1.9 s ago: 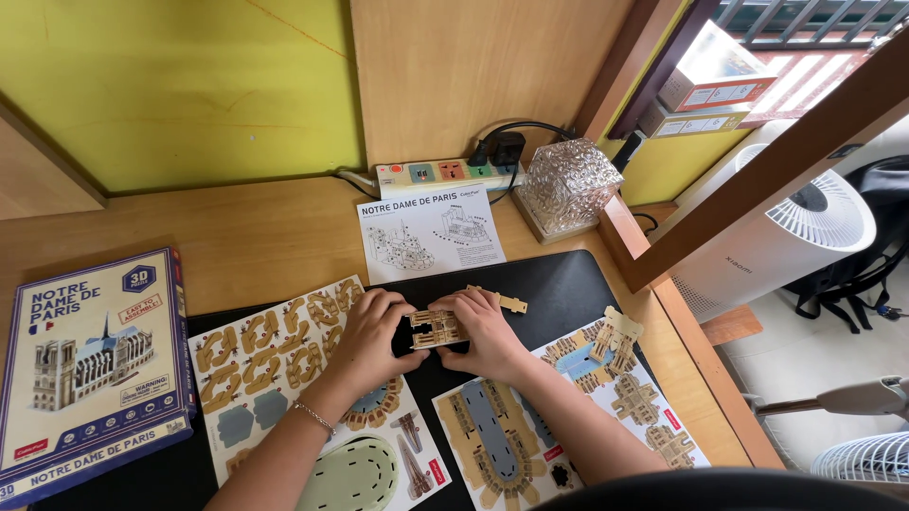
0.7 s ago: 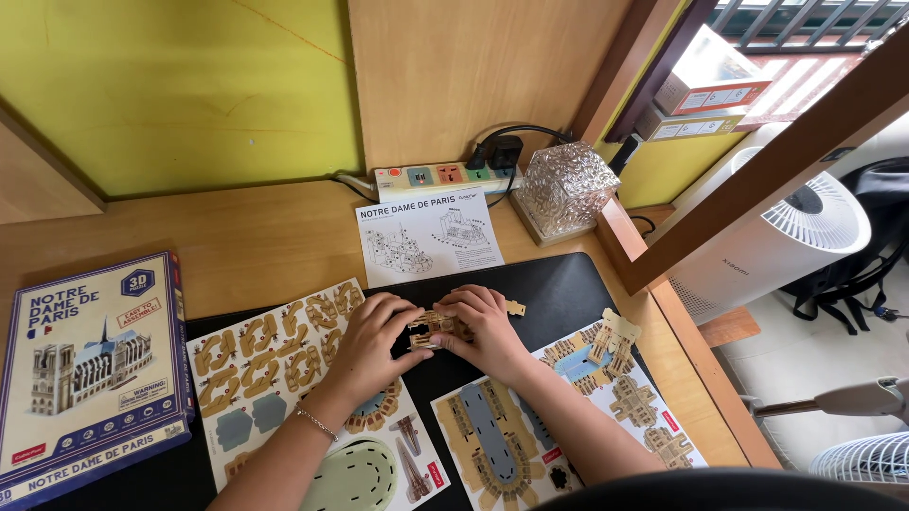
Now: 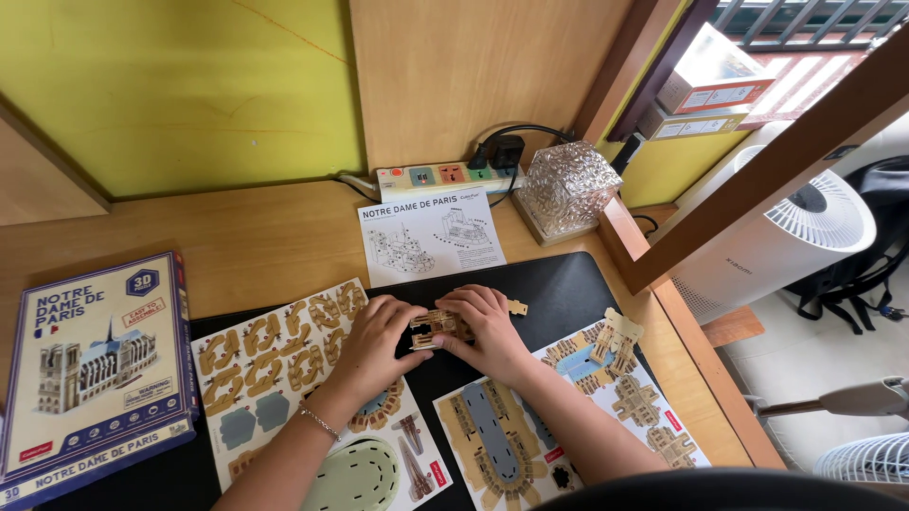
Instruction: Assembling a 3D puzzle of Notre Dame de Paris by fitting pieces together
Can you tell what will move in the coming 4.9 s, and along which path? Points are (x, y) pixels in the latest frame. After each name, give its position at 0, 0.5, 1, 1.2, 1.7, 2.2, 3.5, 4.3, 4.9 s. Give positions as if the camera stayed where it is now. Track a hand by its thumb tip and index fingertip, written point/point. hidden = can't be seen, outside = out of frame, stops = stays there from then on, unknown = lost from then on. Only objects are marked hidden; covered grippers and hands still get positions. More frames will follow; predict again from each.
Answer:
twin-tower cathedral facade assembly: (440, 328) (441, 329) (441, 328) (442, 329) (441, 329) (441, 328) (441, 325) (442, 326) (516, 271)
left hand: (426, 353)/(426, 311) (425, 352)/(425, 310) (427, 352)/(425, 314) (426, 352)/(425, 314) (425, 350)/(424, 311) (424, 355)/(422, 300) (426, 343)/(420, 295) (490, 431)/(462, 385) (492, 429)/(457, 375)
right hand: (431, 342)/(437, 307) (437, 348)/(436, 313) (437, 349)/(441, 325) (437, 349)/(440, 325) (437, 351)/(433, 315) (436, 355)/(434, 301) (444, 328)/(442, 291) (446, 349)/(438, 298) (516, 290)/(526, 250)

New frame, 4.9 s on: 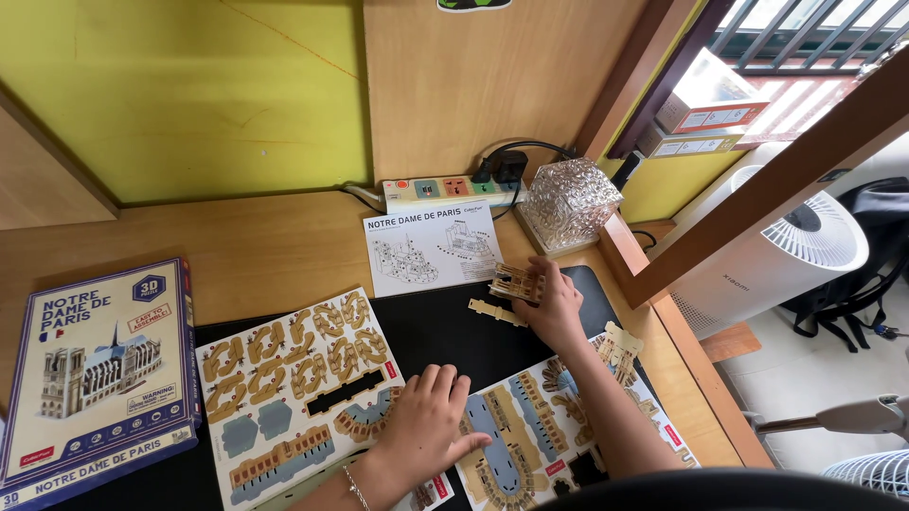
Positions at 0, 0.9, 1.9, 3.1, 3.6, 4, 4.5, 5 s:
white punch-out sheet with buttress pieces: (308, 406) (308, 406) (311, 437) (369, 361) (360, 357) (367, 368) (372, 367) (374, 372)
fan-shaped blue and tan roof piece: (369, 416) (369, 416) (370, 417) (415, 355) (415, 350) (425, 349) stops
left hand: (496, 441)/(461, 387) (490, 491)/(475, 387) (455, 465)/(436, 451) (423, 402)/(428, 320) (396, 377)/(420, 318) (412, 381)/(422, 318) (420, 386)/(427, 314) (422, 387)/(423, 316)
right hand: (519, 303)/(530, 264) (464, 341)/(452, 337) (408, 395)/(400, 381) (432, 339)/(424, 352) (431, 348)/(422, 348) (429, 370)/(423, 361) (428, 373)/(424, 366) (429, 362)/(424, 362)

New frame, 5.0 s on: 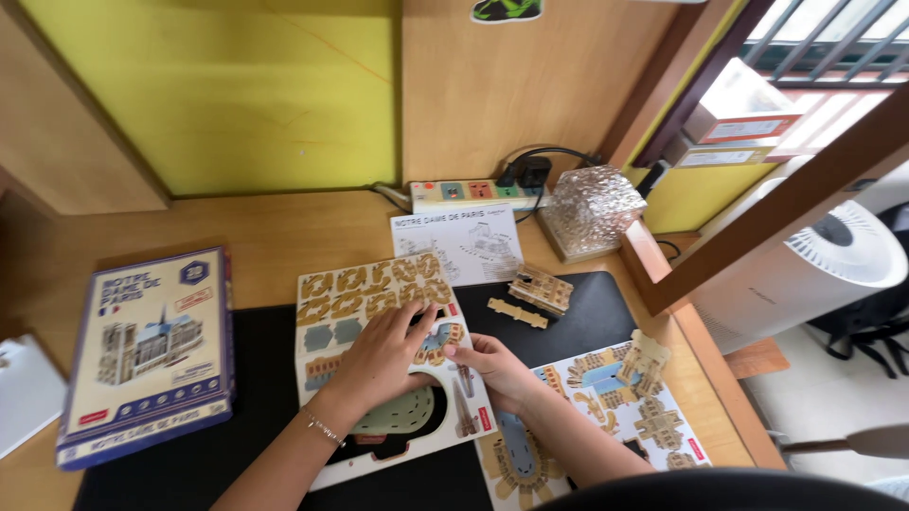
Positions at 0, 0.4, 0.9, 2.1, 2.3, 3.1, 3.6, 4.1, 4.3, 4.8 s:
white punch-out sheet with buttress pieces: (389, 358) (394, 356) (382, 367) (360, 377) (361, 377) (374, 369) (378, 366) (376, 356) (375, 360) (324, 389)
fan-shaped blue and tan roof piece: (439, 342) (445, 342) (430, 349) (415, 357) (416, 356) (427, 345) (435, 352) (432, 343) (437, 349) (415, 311)
left hand: (435, 377)/(438, 309) (448, 384)/(440, 311) (436, 399)/(422, 320) (413, 409)/(394, 355) (411, 408)/(392, 356) (416, 394)/(414, 317) (421, 383)/(425, 332) (428, 363)/(404, 379) (434, 370)/(429, 375) (415, 327)/(407, 342)
right hand: (441, 353)/(437, 353) (436, 357)/(442, 352) (438, 363)/(430, 358) (436, 365)/(438, 371) (435, 365)/(435, 371) (450, 369)/(431, 342) (449, 377)/(431, 359) (431, 376)/(425, 348) (431, 376)/(429, 330) (441, 392)/(408, 371)

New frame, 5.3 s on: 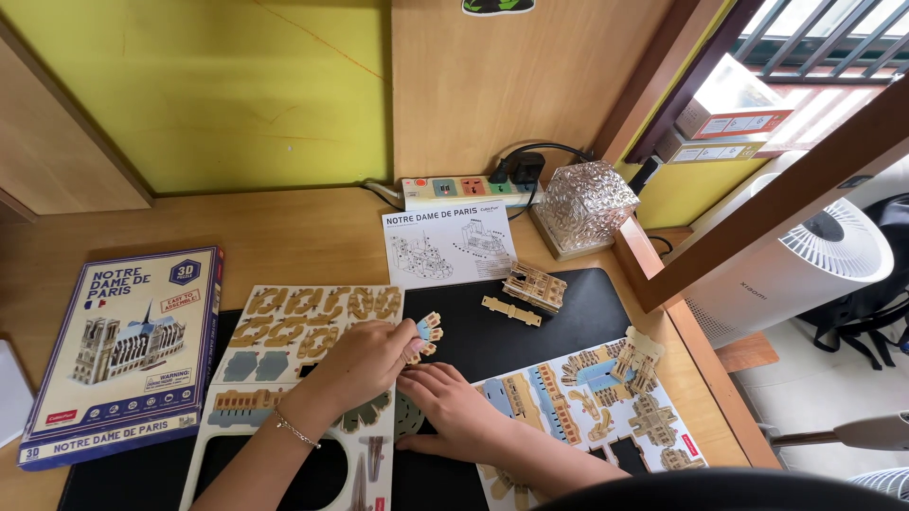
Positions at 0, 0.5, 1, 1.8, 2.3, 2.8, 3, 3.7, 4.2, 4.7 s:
twin-tower cathedral facade assembly: (535, 288) (535, 288) (535, 288) (534, 284) (517, 279) (467, 340) (464, 355) (416, 321) (407, 334) (412, 331)
pale green slotted base piece: (398, 412) (458, 348) (450, 337) (459, 348) (462, 347) (450, 371) (450, 371) (465, 351) (453, 349) (456, 350)
fan-shaped blue and tan roof piece: (422, 335) (402, 315) (370, 309) (380, 314) stops
left hand: (420, 345)/(404, 352) (402, 323)/(390, 334) (376, 306)/(368, 334) (389, 326)/(379, 305) (427, 374)/(415, 340) (437, 342)/(447, 323) (446, 372)/(458, 336) (432, 354)/(416, 313) (415, 374)/(413, 320) (418, 369)/(419, 311)
right hand: (394, 446)/(394, 384) (471, 403)/(486, 331) (490, 371)/(468, 304) (525, 311)/(540, 261) (525, 295)/(515, 264) (492, 359)/(470, 325) (487, 361)/(453, 339) (468, 368)/(458, 317) (455, 368)/(463, 321) (453, 368)/(463, 323)

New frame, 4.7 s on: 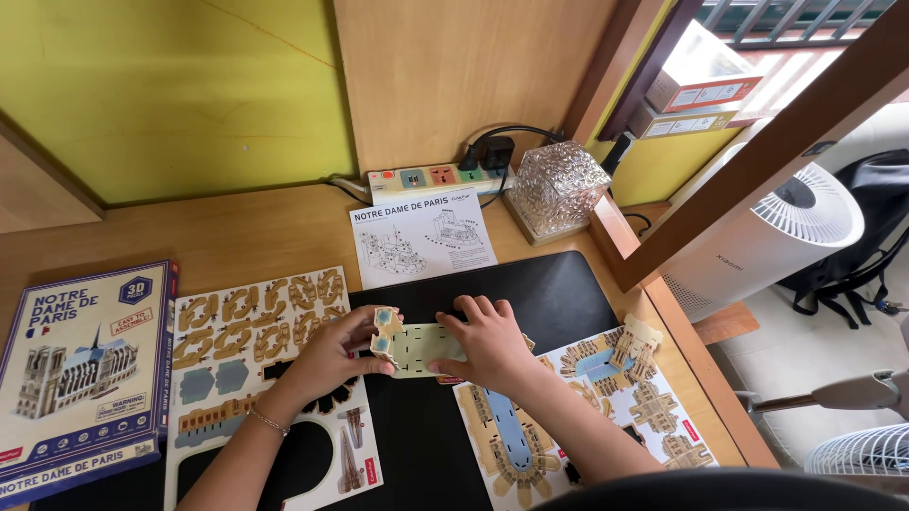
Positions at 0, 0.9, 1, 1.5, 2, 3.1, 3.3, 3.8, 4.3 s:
twin-tower cathedral facade assembly: (385, 335) (403, 334) (401, 334) (403, 336) (416, 334) (393, 325) stops
left hand: (394, 373)/(392, 313) (406, 368)/(399, 312) (405, 368)/(399, 313) (408, 366)/(402, 312) (430, 363)/(410, 315) (412, 317)/(402, 333) (408, 313)/(405, 346) (406, 319)/(397, 355) (406, 319)/(392, 354)
right hand: (432, 368)/(440, 321) (433, 368)/(441, 321) (434, 367)/(440, 321) (416, 383)/(414, 337) (429, 371)/(426, 325) (430, 362)/(427, 344) (434, 351)/(435, 338) (423, 354)/(431, 347) (424, 351)/(432, 344)

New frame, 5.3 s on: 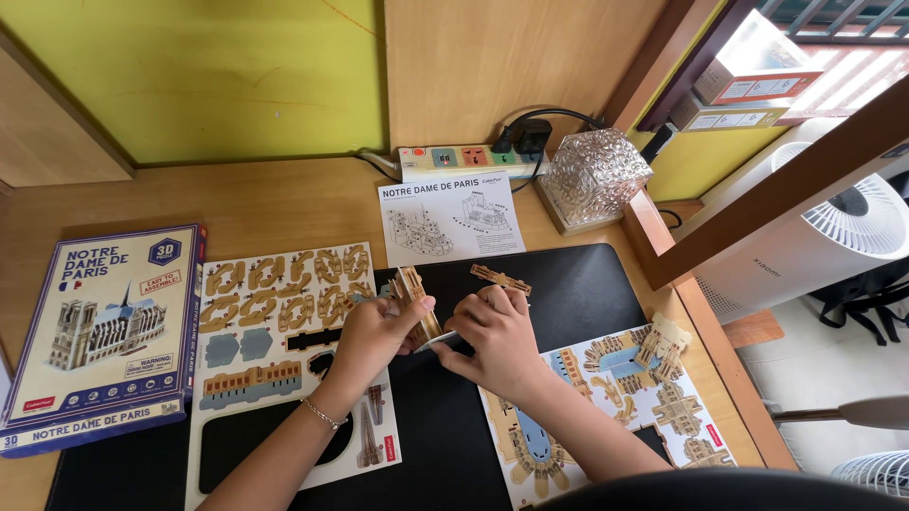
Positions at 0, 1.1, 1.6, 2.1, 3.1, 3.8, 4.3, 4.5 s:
left hand: (431, 299)/(413, 327) (437, 306)/(414, 330) (437, 305)/(413, 324) (433, 312)/(415, 303) (414, 347)/(414, 297) (411, 359)/(409, 290) (376, 288)/(345, 230) (527, 435)/(527, 398)
right hand: (432, 341)/(452, 334) (433, 340)/(449, 334) (429, 342)/(447, 335) (439, 334)/(455, 323) (429, 364)/(441, 323) (504, 277)/(504, 275) (514, 276)/(516, 273) (506, 274)/(505, 275)

